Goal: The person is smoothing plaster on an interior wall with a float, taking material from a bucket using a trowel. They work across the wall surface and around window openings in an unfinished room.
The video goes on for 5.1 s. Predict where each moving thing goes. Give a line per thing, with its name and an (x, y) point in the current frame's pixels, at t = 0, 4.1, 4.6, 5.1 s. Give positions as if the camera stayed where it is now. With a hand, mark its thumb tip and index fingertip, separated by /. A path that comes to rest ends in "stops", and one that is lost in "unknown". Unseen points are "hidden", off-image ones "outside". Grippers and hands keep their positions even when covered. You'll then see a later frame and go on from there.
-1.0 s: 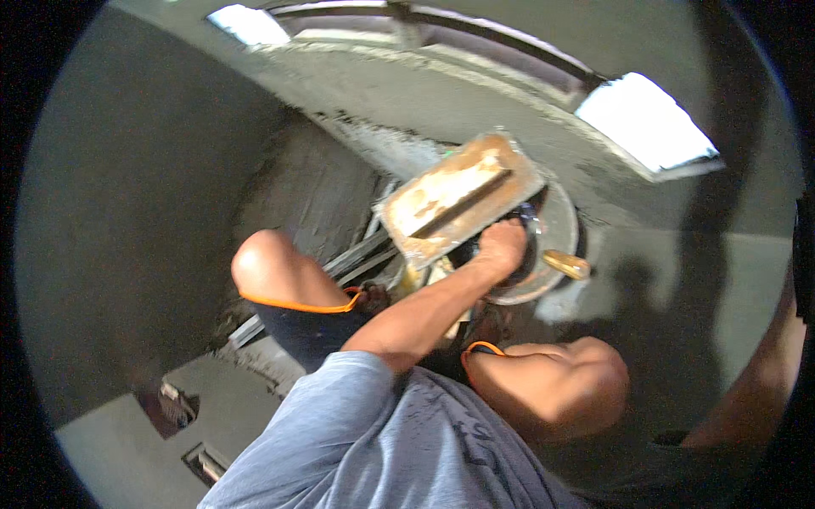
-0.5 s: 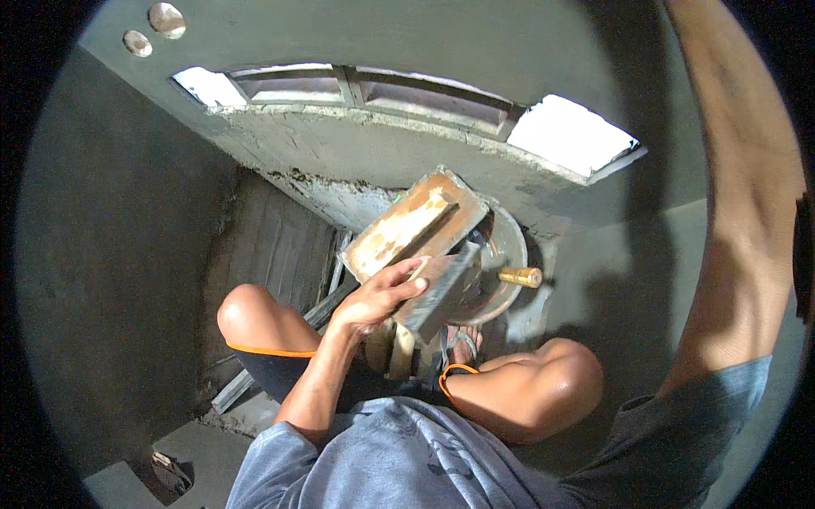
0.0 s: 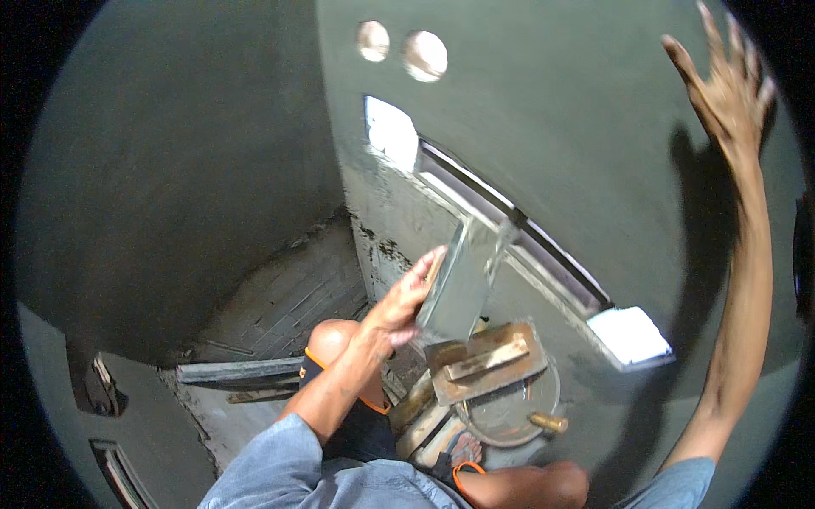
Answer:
dark sponge float with wooden handle: (463, 277) (443, 144) (636, 302) (617, 277)
left hand: (439, 280)/(446, 253) (444, 152)/(424, 126) (596, 317)/(608, 279) (573, 294)/(585, 258)

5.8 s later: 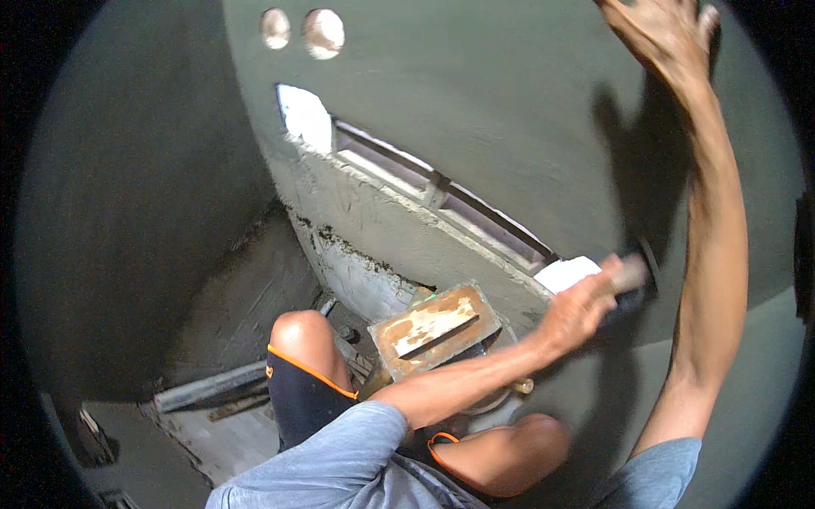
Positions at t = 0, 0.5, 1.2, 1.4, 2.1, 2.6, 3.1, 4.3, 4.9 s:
dark sponge float with wooden handle: (629, 277) (368, 234) (291, 238) (263, 236) (279, 155) (289, 140) (293, 162) (323, 201) (255, 56)
left hand: (600, 300)/(602, 257) (357, 245)/(363, 226) (272, 255)/(293, 241) (246, 254)/(261, 241) (279, 164)/(265, 156) (285, 146)/(269, 148) (284, 164)/(282, 172) (303, 198)/(302, 200) (234, 52)/(243, 45)
right hand: outside (623, 335)/(600, 266) (529, 326)/(506, 311) (527, 326)/(506, 312) (640, 395)/(625, 391) (637, 433)/(617, 435) (632, 440)/(609, 443) (620, 433)/(601, 436) (615, 421)/(592, 428)

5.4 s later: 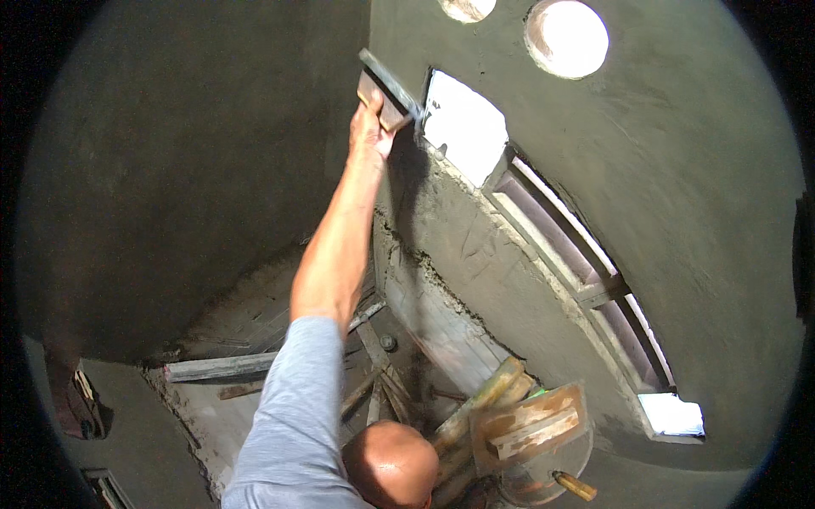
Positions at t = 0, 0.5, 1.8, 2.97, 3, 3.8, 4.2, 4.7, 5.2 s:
dark sponge float with wooden handle: (387, 93) (374, 108) (366, 29) (620, 200) (649, 235) (550, 409) (541, 421) (536, 421) (556, 425)
pointed trowel with wooden handle: (556, 476) (556, 476) (556, 476) (556, 476) (556, 476) (551, 474) (574, 481) (570, 484) (581, 469)
left hand: (376, 98)/(377, 94) (366, 106)/(369, 102) (365, 25)/(362, 16) (613, 231)/(582, 181) (634, 262)/(613, 212) (529, 410)/(551, 408) (522, 418)/(544, 416) (536, 423)/(535, 414) (552, 429)/(552, 423)
right hand: outside outside outside outside/(619, 493) outside/(621, 494) (558, 480)/(571, 472) (583, 494)/(594, 489) outside outside/(569, 508)

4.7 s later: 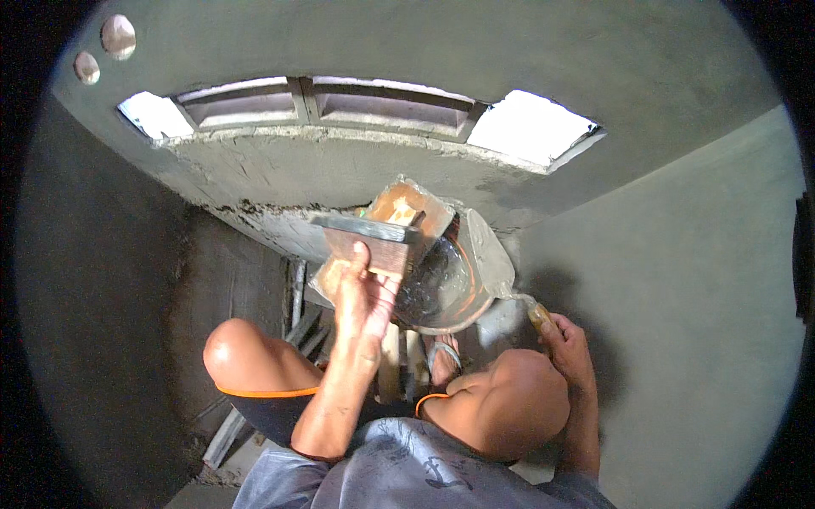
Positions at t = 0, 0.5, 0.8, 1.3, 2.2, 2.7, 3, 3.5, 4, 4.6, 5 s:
dark sponge float with wooden handle: (367, 241) (397, 230) (402, 223) (416, 218) (414, 248) (418, 237) (426, 222) (439, 265) (402, 289) (374, 251) (412, 247)
pointed trowel with wooden handle: (500, 277) (488, 255) (479, 250) (518, 244) (507, 214) (488, 226) (490, 239) (522, 235) (461, 256) (499, 279) (479, 281)
left hand: (358, 242)/(367, 236) (390, 236)/(396, 231) (402, 229)/(401, 225) (396, 231)/(403, 221) (393, 257)/(423, 251) (414, 243)/(455, 243) (414, 237)/(432, 232) (418, 254)/(420, 245) (401, 291)/(386, 248) (371, 249)/(344, 221) (407, 236)/(385, 214)
right hand: (543, 323)/(538, 318) (526, 310)/(522, 302) (520, 309)/(516, 300) (554, 314)/(544, 300) (528, 286)/(529, 273) (515, 296)/(522, 275) (520, 312)/(522, 296) (553, 301)/(542, 292) (525, 301)/(516, 288) (552, 324)/(555, 308) (501, 285)/(505, 277)

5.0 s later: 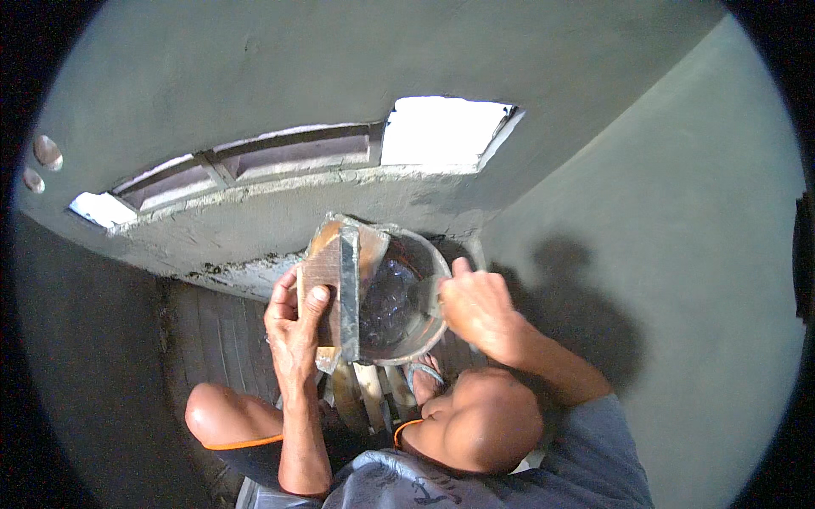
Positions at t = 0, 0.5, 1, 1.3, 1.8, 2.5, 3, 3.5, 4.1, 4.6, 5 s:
dark sponge float with wooden handle: (337, 293) (437, 207) (477, 159) (486, 159) (476, 176) (481, 188) (487, 157) (459, 206) (460, 197) (456, 217) (484, 240)
left hand: (324, 286)/(308, 265) (426, 221)/(407, 188) (471, 174)/(447, 145) (478, 175)/(458, 143) (474, 188)/(446, 158) (479, 195)/(449, 166) (489, 168)/(450, 134) (461, 209)/(442, 187) (466, 189)/(444, 169) (458, 212)/(446, 201) (477, 238)/(460, 232)
right hand: (450, 302)/(454, 293) (446, 303)/(460, 271) (494, 304)/(501, 289) (491, 307)/(496, 294) (486, 308)/(487, 298) (486, 309)/(489, 299) (487, 311)/(488, 303) (481, 312)/(481, 305) (478, 313)/(479, 307) (474, 315)/(474, 309) (496, 303)/(507, 295)

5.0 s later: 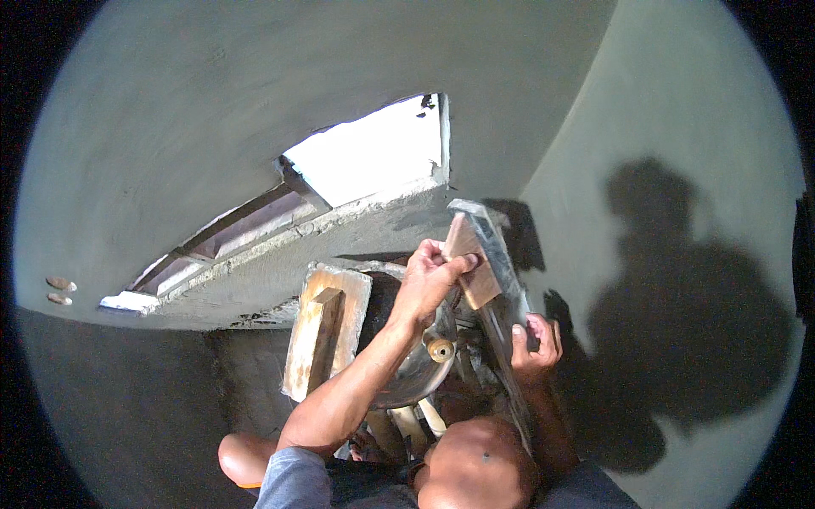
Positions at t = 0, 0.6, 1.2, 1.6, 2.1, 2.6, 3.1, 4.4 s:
dark sponge float with wooden handle: (483, 257) (374, 261) (180, 409) (179, 391) (155, 368) (191, 367) (214, 390) (199, 425)
putty knife with black handle: hidden hidden hidden hidden hidden hidden (571, 334) (437, 237)
left hand: (471, 259)/(454, 252) (343, 262)/(357, 251) (168, 439)/(168, 420) (212, 433)/(183, 407) (190, 373)/(185, 352) (175, 370)/(187, 358) (194, 399)/(204, 379) (195, 452)/(200, 438)
right hand: (514, 325)/(528, 313) (508, 308)/(510, 293) (418, 289)/(408, 250) (595, 327)/(585, 307) (511, 494)/(507, 495) (431, 441)/(441, 437) (581, 354)/(588, 342) (449, 266)/(460, 245)

